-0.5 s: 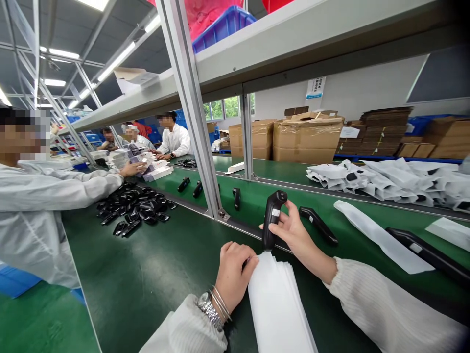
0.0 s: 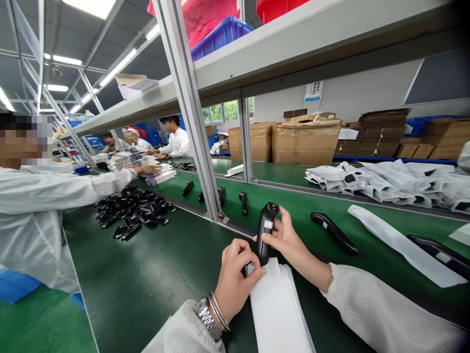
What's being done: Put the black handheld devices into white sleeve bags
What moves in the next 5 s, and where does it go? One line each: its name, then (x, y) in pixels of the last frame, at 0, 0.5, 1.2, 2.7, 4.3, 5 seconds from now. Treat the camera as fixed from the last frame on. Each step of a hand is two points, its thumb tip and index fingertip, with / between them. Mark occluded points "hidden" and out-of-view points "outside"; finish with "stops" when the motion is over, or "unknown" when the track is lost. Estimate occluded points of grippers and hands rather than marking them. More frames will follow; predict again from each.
black handheld device: (222, 196) (222, 196) (234, 203) hidden hidden hidden
white sleeve bag: (275, 306) (265, 292) (316, 222) (316, 222) hidden hidden
white sleeve bag: hidden hidden (270, 293) (283, 260) (291, 209) (291, 209)
left hand: (261, 269)/(259, 272) (240, 246)/(240, 256) (250, 261)/(249, 271) (243, 250)/(243, 258) unknown
right hand: (262, 233)/(272, 207) (252, 243)/(248, 252) (235, 212)/(235, 202) (264, 216)/(264, 224) unknown

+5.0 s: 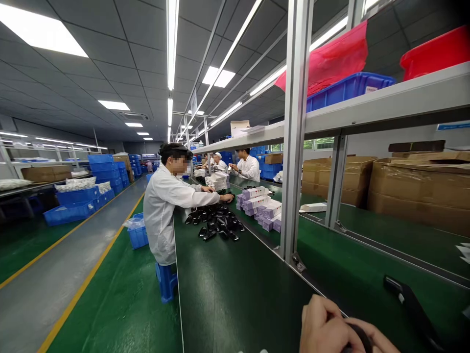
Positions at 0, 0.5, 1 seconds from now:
white sleeve bag: hidden (380, 296) (377, 279)

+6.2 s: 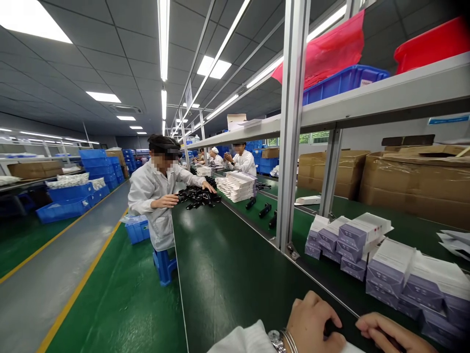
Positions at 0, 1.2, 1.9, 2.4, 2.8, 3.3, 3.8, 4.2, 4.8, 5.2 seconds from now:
left hand: (343, 343)/(343, 329) (341, 340)/(342, 327) (340, 325)/(350, 325) (349, 325)/(354, 325) (362, 325)/(351, 317) (357, 322)/(355, 323) (348, 322)/(354, 325) (341, 330)/(349, 328) (341, 335)/(348, 330) (347, 342)/(334, 331)

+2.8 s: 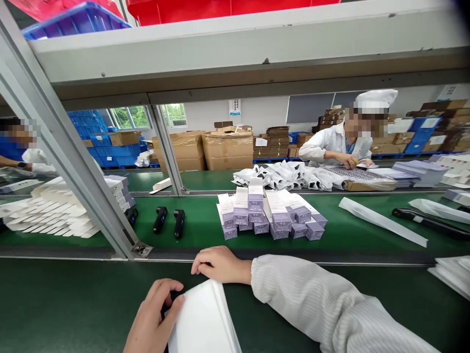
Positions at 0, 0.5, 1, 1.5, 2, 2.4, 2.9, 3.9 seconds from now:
black handheld device: (159, 219) (159, 219) (159, 219) (159, 219) (159, 219) (159, 219) (212, 223) (212, 252)
white sleeve bag: (202, 320) (202, 320) (202, 320) (202, 320) (202, 320) (202, 320) (197, 339) outside
left hand: (184, 295)/(182, 291) (178, 298)/(181, 296) (172, 306)/(179, 301) (168, 320)/(175, 308) (168, 325)/(174, 312) (174, 325)/(163, 328) (167, 314)/(172, 320) (172, 314)/(166, 323)
right hand: (201, 265)/(193, 276) (201, 268)/(191, 281) (199, 271)/(190, 283) (194, 277)/(190, 290) (191, 282)/(188, 294) (197, 254)/(190, 251) (204, 230)/(205, 218) (176, 267)/(191, 238)

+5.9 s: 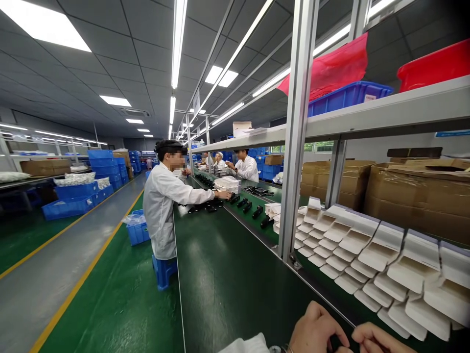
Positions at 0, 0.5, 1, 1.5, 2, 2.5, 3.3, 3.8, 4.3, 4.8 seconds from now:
black handheld device: hidden hidden hidden hidden hidden hidden (330, 262) (330, 262) (330, 262) (396, 286)
left hand: outside/(357, 350) outside/(354, 349) outside/(354, 351) outside/(355, 351) outside outside outside outside outside/(356, 351) outside

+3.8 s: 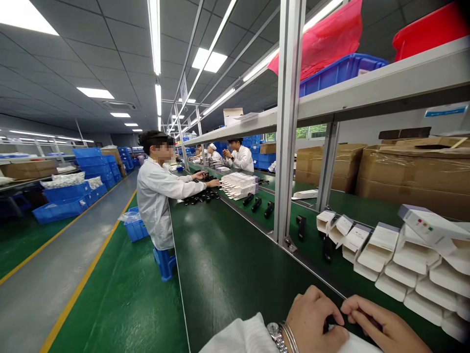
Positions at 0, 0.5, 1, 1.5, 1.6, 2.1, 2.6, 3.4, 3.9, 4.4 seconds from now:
black handheld device: (328, 247) (328, 247) (384, 260) (404, 277) (417, 280) (410, 298) hidden hidden hidden hidden
black handheld device: (300, 226) (300, 226) (300, 226) (300, 226) (300, 226) (300, 226) (300, 226) (397, 280) hidden hidden
black handheld device: hidden (304, 222) (304, 222) (304, 222) (304, 222) (304, 222) (304, 222) (304, 222) (304, 222) (404, 273)
left hand: (348, 338)/(345, 326) (340, 326)/(345, 321) (349, 327)/(347, 334) (343, 313)/(351, 329) (349, 317)/(355, 332) (364, 326)/(365, 336) (342, 315)/(330, 314) (352, 324)/(350, 326) (340, 293)/(339, 303) (342, 314)/(343, 324)
right hand: (349, 311)/(346, 321) (355, 305)/(347, 313) (369, 273)/(361, 269) (399, 283)/(391, 267) (402, 285)/(403, 265) (373, 300)/(368, 274) (423, 266)/(415, 274) (384, 276)/(403, 250) (353, 311)/(345, 323) (408, 277)/(407, 266)

